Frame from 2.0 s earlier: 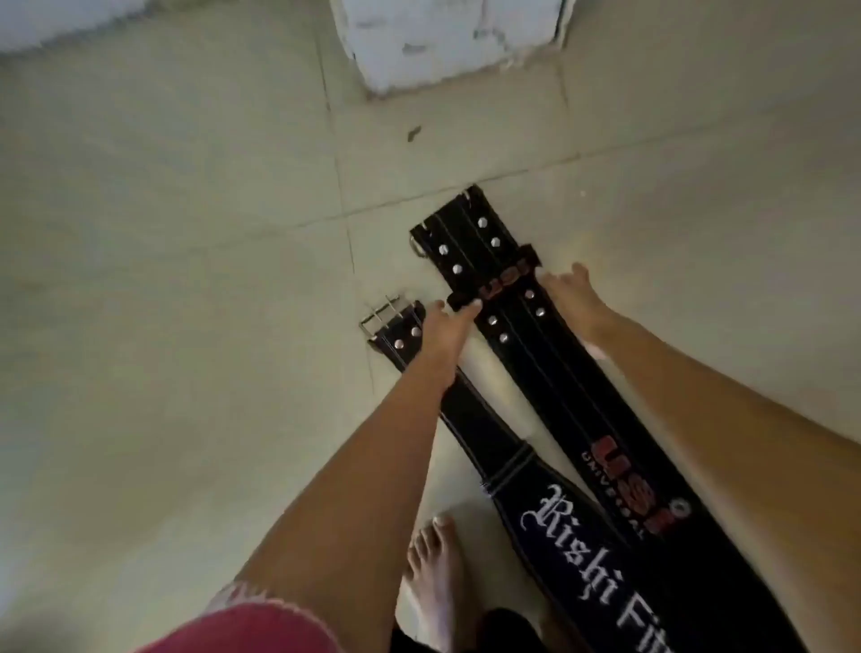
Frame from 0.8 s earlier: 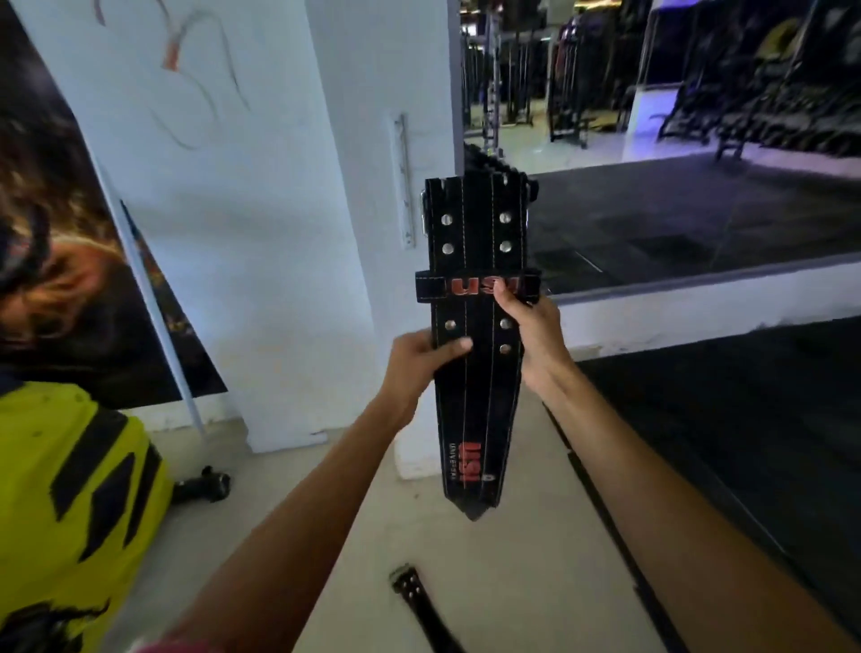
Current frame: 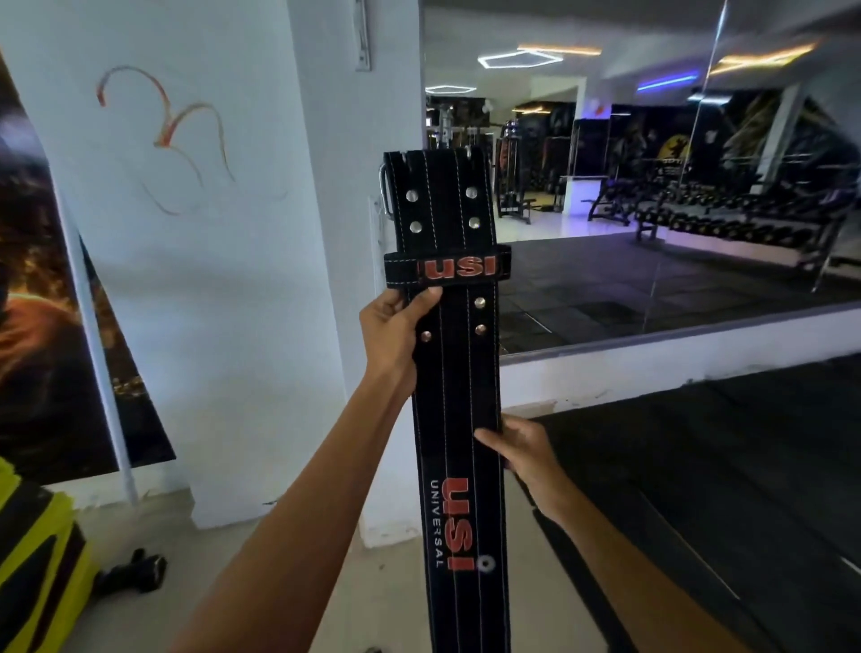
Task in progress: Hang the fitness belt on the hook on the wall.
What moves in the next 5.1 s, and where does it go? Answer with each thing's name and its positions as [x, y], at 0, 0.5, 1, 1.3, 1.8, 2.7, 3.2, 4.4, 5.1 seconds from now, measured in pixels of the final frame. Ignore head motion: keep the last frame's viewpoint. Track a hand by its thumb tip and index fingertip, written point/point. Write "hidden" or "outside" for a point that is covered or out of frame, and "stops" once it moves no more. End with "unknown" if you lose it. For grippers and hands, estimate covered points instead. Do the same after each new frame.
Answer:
wide black USI belt with red logo: [460, 471] [460, 446] [470, 473] [479, 489] [488, 487] [457, 500] [448, 486] [452, 463] [413, 292]
left hand: [440, 295]/[440, 287] [451, 297]/[454, 289] [461, 444]/[463, 434] [455, 523]/[447, 522] [480, 315]/[479, 302] [455, 386]/[454, 348] [427, 323]/[444, 302] [402, 273]/[426, 309] [358, 121]/[372, 145]
right hand: [473, 432]/[465, 417] [485, 367]/[480, 352] [482, 300]/[487, 303] [493, 301]/[495, 301] [497, 359]/[495, 339] [483, 303]/[468, 314] [468, 305]/[454, 309] [471, 268]/[463, 298] [441, 132]/[423, 164]

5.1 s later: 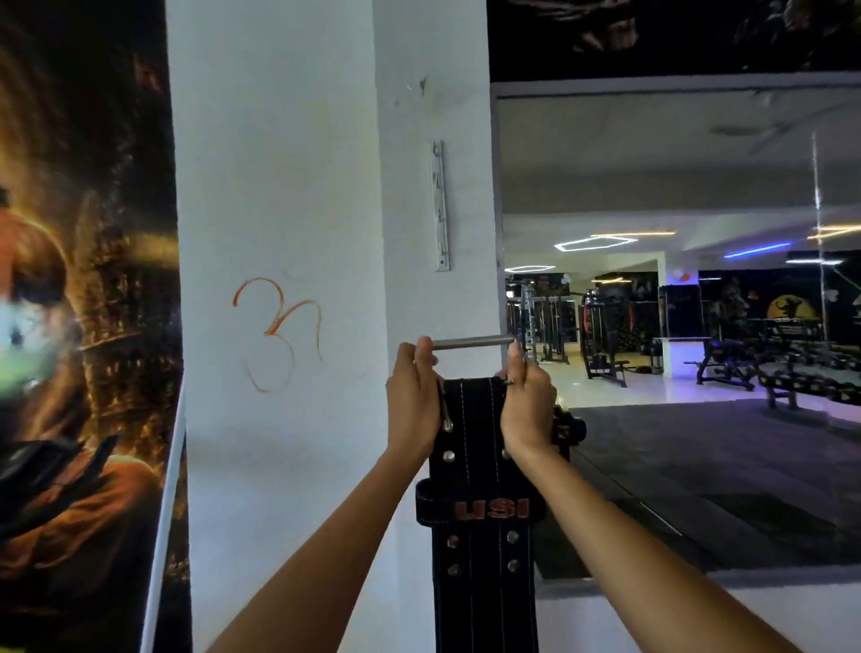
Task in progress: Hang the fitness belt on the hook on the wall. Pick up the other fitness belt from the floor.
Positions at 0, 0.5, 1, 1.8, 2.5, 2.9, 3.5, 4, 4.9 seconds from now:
wide black USI belt with red logo: [483, 539] [438, 356] [444, 304] [448, 311] [447, 350] [447, 408] [298, 461] stops
left hand: [418, 337]/[435, 358] [405, 246]/[418, 275] [413, 209]/[416, 223] [433, 233]/[427, 239] [417, 276]/[435, 283] [434, 404]/[439, 410] [416, 596]/[420, 596] outside outside
right hand: [516, 343]/[494, 376] [467, 241]/[460, 262] [464, 206]/[464, 220] [452, 222]/[462, 238] [467, 275]/[457, 274] [460, 399]/[459, 395] [500, 548]/[497, 558] outside outside

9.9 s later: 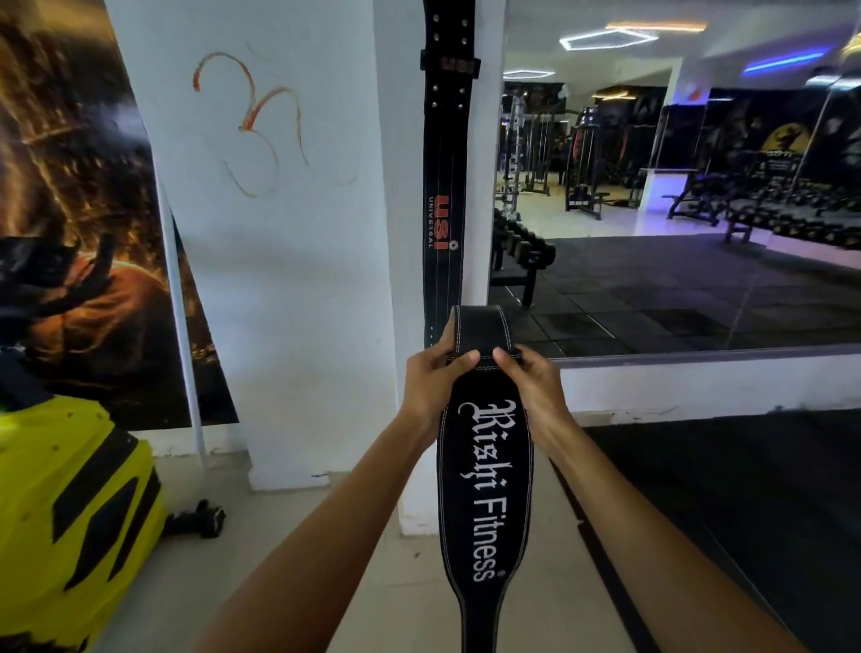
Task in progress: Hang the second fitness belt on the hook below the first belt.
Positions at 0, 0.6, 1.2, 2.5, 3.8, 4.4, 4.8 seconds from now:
black Rishi Fitness belt with white lettering: [486, 478] [478, 470] [461, 525] [475, 520] [424, 310] [452, 64] [446, 44]
left hand: [475, 358]/[475, 343] [467, 341]/[471, 334] [471, 425]/[476, 414] [480, 335]/[488, 350] [392, 146]/[416, 197] outside outside
right hand: [491, 351]/[486, 348] [492, 399]/[494, 393] [484, 358]/[477, 355] [499, 329]/[487, 335] [458, 155]/[438, 187] outside outside

